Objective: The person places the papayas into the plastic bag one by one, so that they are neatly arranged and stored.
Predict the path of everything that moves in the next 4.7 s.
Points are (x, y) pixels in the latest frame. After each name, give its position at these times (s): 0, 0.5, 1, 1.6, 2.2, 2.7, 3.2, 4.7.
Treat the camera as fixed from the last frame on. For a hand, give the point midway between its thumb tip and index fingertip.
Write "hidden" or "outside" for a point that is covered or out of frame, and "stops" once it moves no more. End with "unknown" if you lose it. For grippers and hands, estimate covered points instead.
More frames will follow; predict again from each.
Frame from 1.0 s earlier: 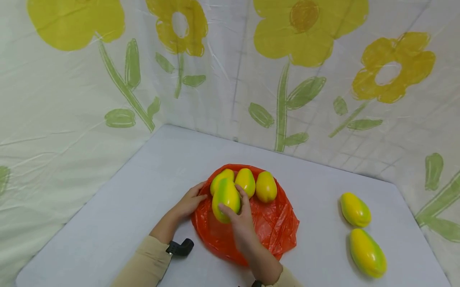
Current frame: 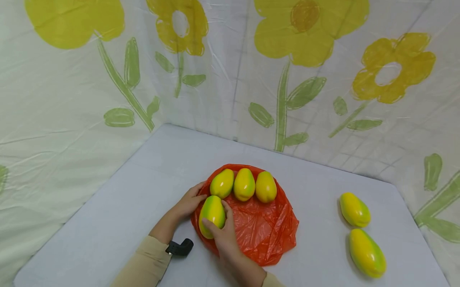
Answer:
right hand: (210, 208) (209, 209) (210, 210) (211, 209) (213, 209) (211, 210) (212, 210) (270, 206)

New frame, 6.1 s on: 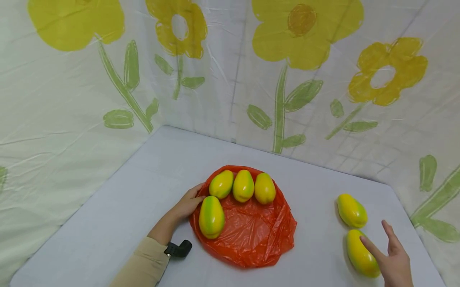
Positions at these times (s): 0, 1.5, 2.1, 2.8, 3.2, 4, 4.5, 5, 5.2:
yellow-green papaya: (364, 254) (367, 254) (367, 254) (367, 240) (346, 229) (282, 210) (260, 214) (248, 218) (243, 220)
right hand: (372, 226) (362, 243) (362, 242) (363, 226) (344, 216) (281, 200) (259, 203) (247, 208) (245, 209)

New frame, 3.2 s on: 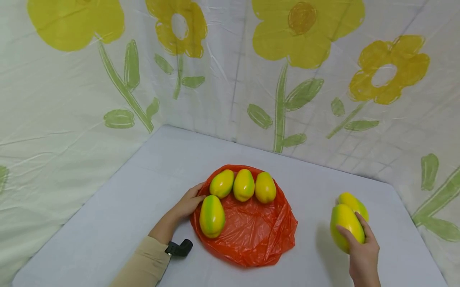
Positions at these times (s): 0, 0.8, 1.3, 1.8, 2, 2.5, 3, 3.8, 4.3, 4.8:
yellow-green papaya: (347, 228) (282, 209) (260, 213) (249, 218) (244, 220) (239, 222) stops
right hand: (345, 216) (282, 199) (259, 202) (247, 207) (245, 208) (240, 211) (239, 211) (244, 208) (259, 202) (292, 191)

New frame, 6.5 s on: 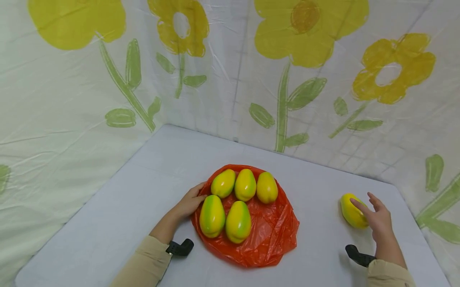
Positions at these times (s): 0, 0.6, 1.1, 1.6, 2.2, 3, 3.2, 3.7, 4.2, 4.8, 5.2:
yellow-green papaya: (355, 210) (355, 210) (356, 210) (356, 210) (356, 211) (360, 207) (359, 206) (346, 205) (330, 208) (302, 216) (286, 218)

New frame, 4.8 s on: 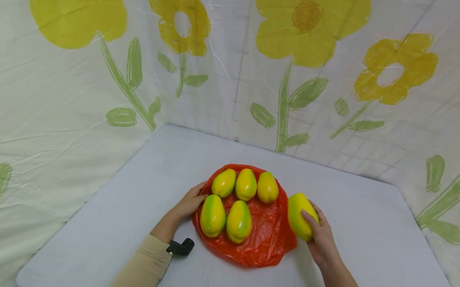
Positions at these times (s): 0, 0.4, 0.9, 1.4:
yellow-green papaya: (303, 217) (287, 218) (276, 221) (270, 222)
right hand: (302, 203) (287, 205) (278, 207) (273, 209)

